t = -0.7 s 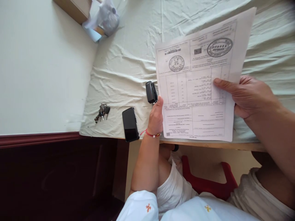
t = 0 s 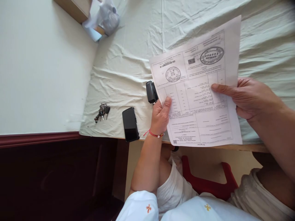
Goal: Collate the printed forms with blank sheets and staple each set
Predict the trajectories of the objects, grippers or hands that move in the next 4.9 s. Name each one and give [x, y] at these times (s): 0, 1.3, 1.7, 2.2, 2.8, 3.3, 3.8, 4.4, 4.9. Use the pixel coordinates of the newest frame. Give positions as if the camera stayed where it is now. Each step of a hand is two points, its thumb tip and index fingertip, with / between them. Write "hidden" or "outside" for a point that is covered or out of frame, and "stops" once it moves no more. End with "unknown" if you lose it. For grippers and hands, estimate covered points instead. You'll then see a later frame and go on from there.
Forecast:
stack of printed forms: [198, 91] [201, 118] [198, 123] [197, 123] [200, 123] [199, 123] [202, 131] [202, 128] [202, 126]
left hand: [169, 97]/[172, 88] [157, 97]/[165, 93] [165, 101]/[169, 99] [165, 101]/[163, 93] [162, 101]/[167, 96] [163, 102]/[167, 96] [162, 99]/[165, 97] [165, 101]/[167, 100] [166, 103]/[164, 97]
right hand: [211, 86]/[209, 83] [210, 107]/[207, 110] [210, 106]/[206, 105] [201, 101]/[200, 102] [201, 100]/[198, 98] [200, 97]/[198, 99] [200, 96]/[197, 99] [203, 95]/[199, 97] [204, 93]/[201, 93]

